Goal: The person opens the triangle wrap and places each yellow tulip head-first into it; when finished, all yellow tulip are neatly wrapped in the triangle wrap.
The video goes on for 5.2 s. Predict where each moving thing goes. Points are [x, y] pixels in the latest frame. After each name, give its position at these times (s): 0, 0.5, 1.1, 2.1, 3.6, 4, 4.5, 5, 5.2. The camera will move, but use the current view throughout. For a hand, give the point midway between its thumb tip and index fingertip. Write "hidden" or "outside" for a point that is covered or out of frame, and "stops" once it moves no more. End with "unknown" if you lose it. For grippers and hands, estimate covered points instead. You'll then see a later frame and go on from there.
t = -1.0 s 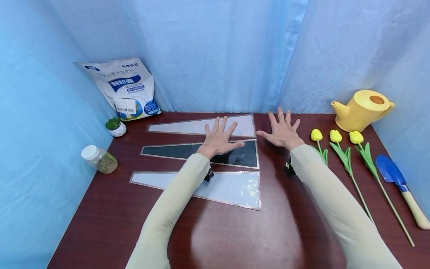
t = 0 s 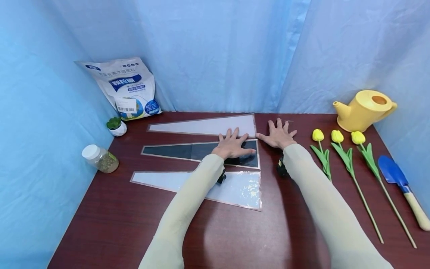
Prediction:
right hand: [267, 127] [266, 127] [258, 127] [257, 120] [249, 118] [250, 119] [255, 123] [256, 127] [256, 128]

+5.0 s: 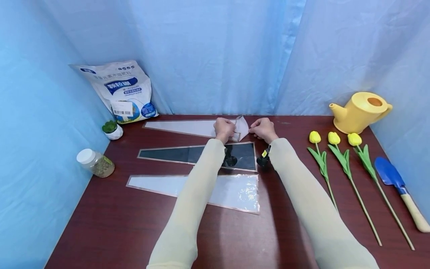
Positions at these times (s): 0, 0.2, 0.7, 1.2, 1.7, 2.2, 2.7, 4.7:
right hand: [253, 129] [253, 130] [252, 129] [263, 118] [291, 114] [334, 125] [366, 139] unknown

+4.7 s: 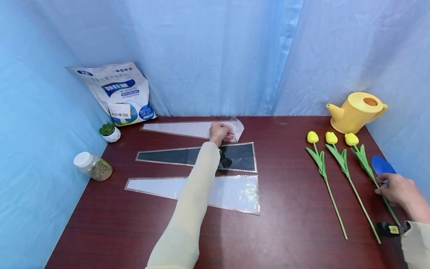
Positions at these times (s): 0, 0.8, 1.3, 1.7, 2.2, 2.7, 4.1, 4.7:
yellow tulip with green stem: hidden hidden [374, 171] [367, 168] [360, 161] [354, 157] [346, 156] [335, 144]

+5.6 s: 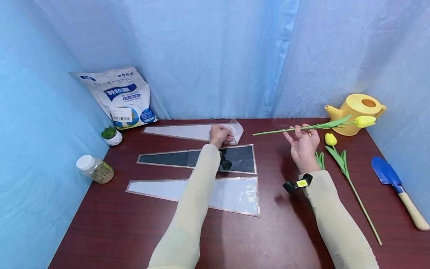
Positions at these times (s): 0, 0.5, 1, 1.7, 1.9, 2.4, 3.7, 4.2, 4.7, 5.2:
yellow tulip with green stem: [312, 128] [301, 120] [292, 118] [286, 116] [283, 116] [272, 116] [262, 120] [256, 120] [252, 122] [247, 122]
left hand: [234, 132] [234, 131] [235, 131] [239, 126] [241, 125] [244, 123] [248, 122] stops
right hand: [301, 125] [292, 119] [284, 118] [279, 116] [278, 115] [272, 113] [275, 113] [275, 112] [272, 115] [273, 116]

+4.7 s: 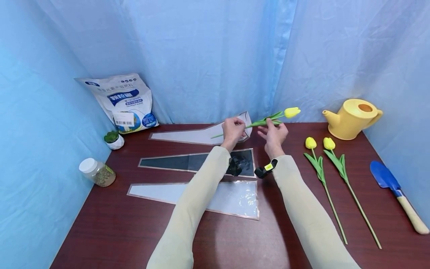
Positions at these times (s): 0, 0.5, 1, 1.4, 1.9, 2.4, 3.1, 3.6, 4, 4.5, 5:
yellow tulip with green stem: [251, 126] [246, 126] [244, 126] [241, 128] [237, 130] [233, 132] [233, 132] [237, 132] [239, 133] [238, 134] [231, 135]
left hand: [248, 125] [248, 124] [248, 123] [249, 122] [250, 121] [253, 121] [245, 118] [238, 129] [236, 131] stops
right hand: [271, 119] [272, 120] [269, 120] [266, 121] [265, 120] [262, 121] [262, 122] [267, 122] [269, 123] [277, 121] [272, 122]

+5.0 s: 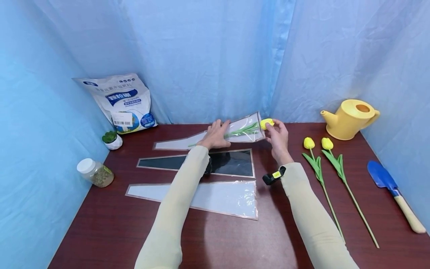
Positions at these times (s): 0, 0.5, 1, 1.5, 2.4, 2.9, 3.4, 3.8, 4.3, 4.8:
pale pink triangular flower sleeve: [211, 136] [211, 136] [211, 136] [211, 136] [211, 136] [208, 136] [201, 136] [198, 136] [202, 133] [202, 133]
yellow tulip with green stem: [230, 135] [225, 136] [225, 135] [224, 135] [220, 137] [213, 139] [205, 138] [202, 138] [203, 135] [204, 135]
left hand: [234, 132] [234, 130] [234, 130] [234, 130] [233, 129] [232, 129] [225, 130] [223, 131] [223, 131] [220, 127]
right hand: [271, 122] [269, 123] [271, 122] [263, 128] [268, 122] [262, 125] [255, 134] [252, 137] [253, 137] [259, 134]

